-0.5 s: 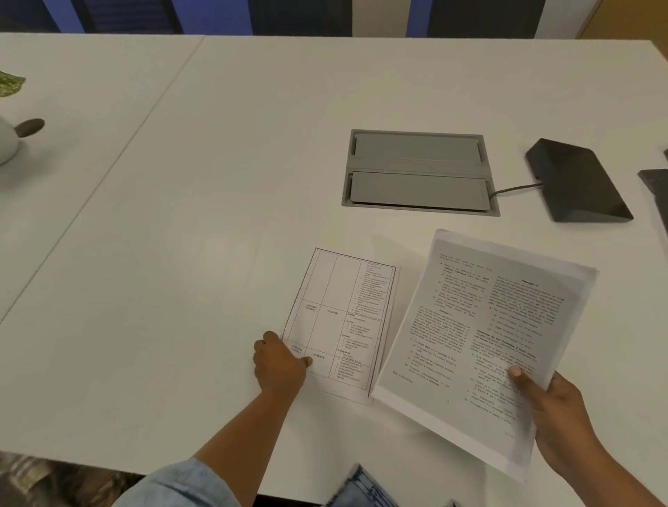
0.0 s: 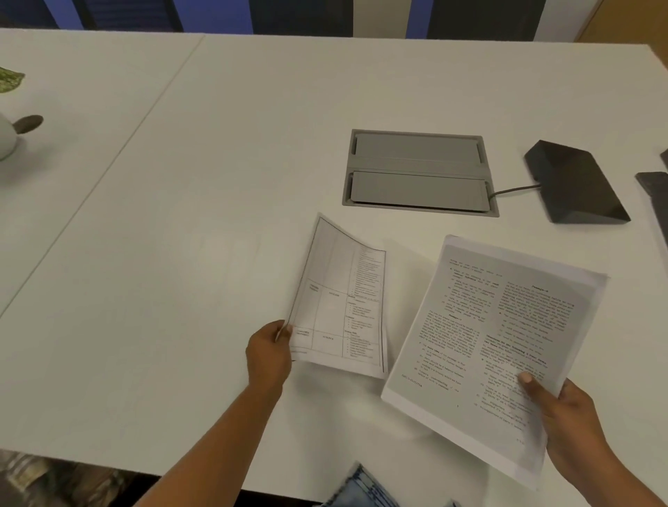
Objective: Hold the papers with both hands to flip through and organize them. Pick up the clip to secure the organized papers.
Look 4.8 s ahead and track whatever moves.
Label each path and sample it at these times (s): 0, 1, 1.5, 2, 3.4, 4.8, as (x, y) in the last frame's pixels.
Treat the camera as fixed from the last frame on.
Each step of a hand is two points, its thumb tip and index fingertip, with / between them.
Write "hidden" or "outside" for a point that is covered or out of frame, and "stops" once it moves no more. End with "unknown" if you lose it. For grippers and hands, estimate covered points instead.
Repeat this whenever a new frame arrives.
stack of printed papers: (495, 350) (402, 327) (415, 300) (435, 260) (434, 261) (402, 311)
left hand: (288, 326)/(287, 325) (325, 325)/(304, 302) (379, 287)/(375, 279) (410, 271)/(397, 249) (394, 263)/(391, 237) (369, 248)/(375, 239)
right hand: (519, 373)/(518, 360) (434, 345)/(429, 334) (477, 293)/(449, 286) (459, 280)/(470, 258) (452, 279)/(460, 254) (522, 279)/(524, 278)

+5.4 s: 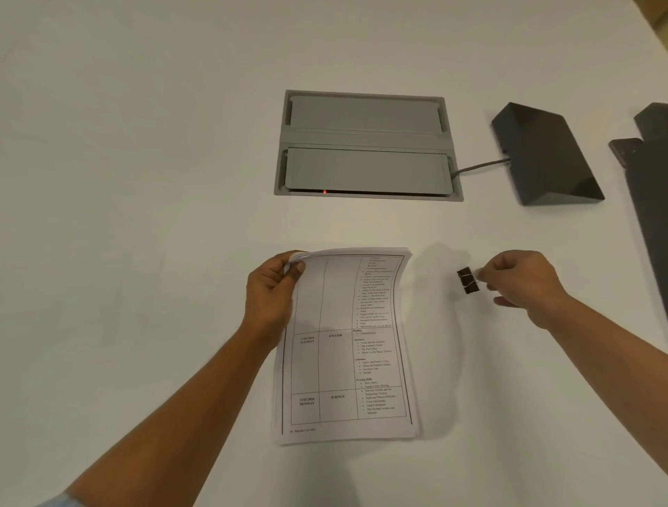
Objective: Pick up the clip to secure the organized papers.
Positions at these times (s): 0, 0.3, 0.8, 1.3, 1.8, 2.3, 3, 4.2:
stack of printed papers: (342, 343) (344, 343) (340, 343) (342, 344) (341, 348) (342, 338) (355, 300) (350, 294)
black binder clip: (468, 280) (408, 268) (338, 251) (327, 254) (327, 256) (312, 245) (316, 214) (316, 213)
left hand: (300, 263)/(305, 250) (302, 263)/(307, 250) (306, 263)/(313, 250) (311, 265)/(311, 256) (314, 268)/(310, 262) (300, 261)/(292, 250) (293, 283)/(294, 280) (308, 319)/(291, 281)
right hand: (476, 272)/(483, 278) (418, 268)/(424, 260) (353, 262)/(351, 231) (346, 248)/(339, 240) (341, 270)/(332, 236) (420, 264)/(401, 277) (396, 275)/(390, 277) (381, 327)/(399, 284)

